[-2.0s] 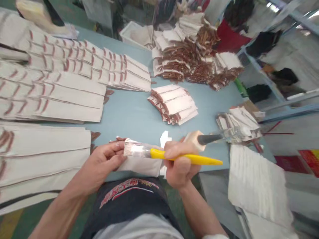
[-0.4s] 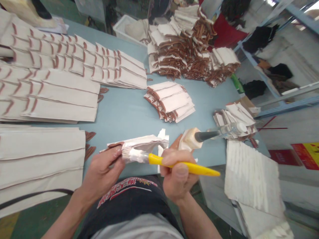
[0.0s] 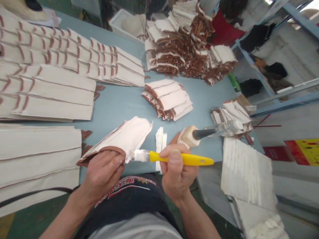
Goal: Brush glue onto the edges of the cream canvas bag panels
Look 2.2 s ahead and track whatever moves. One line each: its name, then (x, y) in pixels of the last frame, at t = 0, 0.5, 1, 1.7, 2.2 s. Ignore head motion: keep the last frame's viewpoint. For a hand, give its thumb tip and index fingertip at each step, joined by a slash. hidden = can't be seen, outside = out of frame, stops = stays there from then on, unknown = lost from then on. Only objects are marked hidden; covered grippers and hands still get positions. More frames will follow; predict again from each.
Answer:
yellow-handled glue brush: (167, 157) (160, 183) (161, 140) (173, 136) (147, 158)
cream canvas panel with brown trim: (122, 141) (128, 140) (122, 143) (134, 133) (129, 154)
left hand: (120, 158)/(126, 167) (119, 159)/(126, 167) (119, 150)/(128, 157) (95, 142)/(100, 139) (119, 141)/(122, 141)
right hand: (168, 155)/(155, 158) (163, 176)/(148, 179) (151, 145)/(148, 138) (164, 138)/(160, 138) (143, 164)/(138, 164)

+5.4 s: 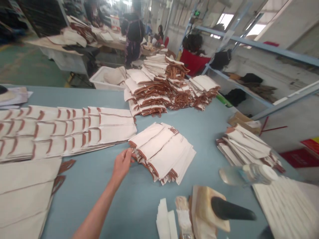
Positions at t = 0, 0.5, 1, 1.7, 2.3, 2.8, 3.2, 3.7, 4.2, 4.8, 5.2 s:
cream canvas panel with brown trim: (150, 139) (153, 132) outside hidden hidden hidden hidden hidden hidden hidden hidden
left hand: (133, 147)/(133, 152) (149, 137)/(147, 138) outside unknown

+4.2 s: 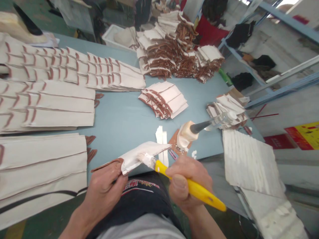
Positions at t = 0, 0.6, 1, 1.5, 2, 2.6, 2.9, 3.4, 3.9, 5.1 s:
yellow-handled glue brush: (164, 178) (160, 190) (160, 184) (168, 148) (166, 146) (169, 160) (171, 142) (173, 122) (173, 137) (159, 172)
cream canvas panel with brown trim: (134, 157) (134, 154) (134, 153) (142, 158) (143, 158) (142, 163) (144, 158) (148, 150) (135, 164) (130, 150)
left hand: (124, 168)/(128, 178) (128, 167)/(131, 177) (129, 165)/(133, 175) (137, 158)/(127, 166) (142, 160)/(135, 164) (143, 156)/(136, 164) (140, 158)/(136, 161) (129, 162)/(129, 169) (129, 167)/(133, 177) (126, 163)/(130, 174)

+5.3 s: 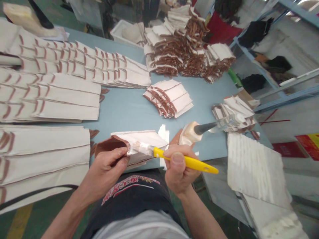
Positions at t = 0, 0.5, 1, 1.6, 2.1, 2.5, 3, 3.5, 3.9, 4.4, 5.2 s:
yellow-handled glue brush: (172, 157) (168, 151) (162, 148) (162, 159) (168, 154) (173, 162) (182, 176) (162, 137) (167, 130) (177, 121) (157, 164)
cream canvas panel with brown trim: (134, 146) (137, 148) (137, 153) (136, 149) (142, 162) (141, 159) (141, 166) (141, 163) (141, 166) (145, 147) (134, 151)
left hand: (128, 156)/(131, 166) (131, 155)/(135, 162) (131, 155)/(135, 160) (128, 158)/(129, 167) (143, 161)/(142, 160) (134, 155)/(136, 153) (135, 160)/(139, 153) (139, 160)/(142, 154) (131, 150)/(141, 150) (136, 156)/(139, 153) (128, 154)/(131, 155)
right hand: (165, 158)/(153, 162) (178, 138)/(163, 150) (173, 136)/(158, 149) (171, 148)/(157, 160) (161, 153)/(153, 152) unknown

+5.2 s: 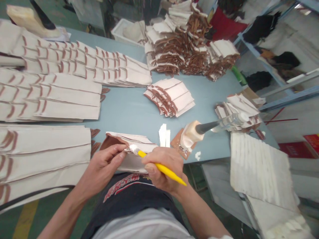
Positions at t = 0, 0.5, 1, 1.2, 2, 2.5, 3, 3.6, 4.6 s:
yellow-handled glue brush: (156, 164) (156, 152) (156, 149) (169, 135) (170, 129) (158, 116) (154, 126) (157, 125) (166, 126)
cream canvas panel with brown trim: (134, 151) (133, 154) (128, 141) (132, 140) (140, 138) (147, 147) (137, 136) (143, 135) (142, 140)
left hand: (127, 153)/(131, 154) (131, 150)/(137, 151) (131, 145)/(139, 145) (130, 142)/(137, 147) (130, 138)/(136, 141) (137, 141)/(140, 141) (135, 132)/(139, 132) (135, 129)/(137, 129) (135, 132)/(132, 139)
right hand: (149, 165)/(141, 168) (151, 149)/(144, 154) (151, 142)/(143, 149) (179, 126)/(165, 136) (181, 122)/(167, 132) (158, 103)/(154, 121) (152, 126)/(145, 122) (154, 125)/(147, 123) (167, 123)/(158, 128)

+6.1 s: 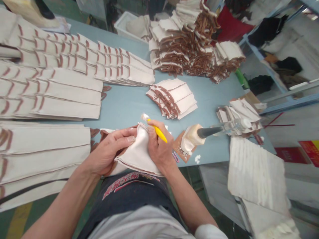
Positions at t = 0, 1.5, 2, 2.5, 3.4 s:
yellow-handled glue brush: (155, 128) (176, 147) (160, 160) (157, 167) (173, 147)
cream canvas panel with brown trim: (138, 153) (147, 160) (141, 161) (140, 160) (145, 150)
left hand: (143, 140)/(142, 136) (131, 148)/(131, 151) (133, 146)/(127, 144) (140, 154)/(140, 146) (137, 149)/(137, 153)
right hand: (151, 126)/(145, 123) (164, 148)/(149, 147) (152, 164)/(147, 162) (139, 166)/(142, 165) (163, 153)/(153, 151)

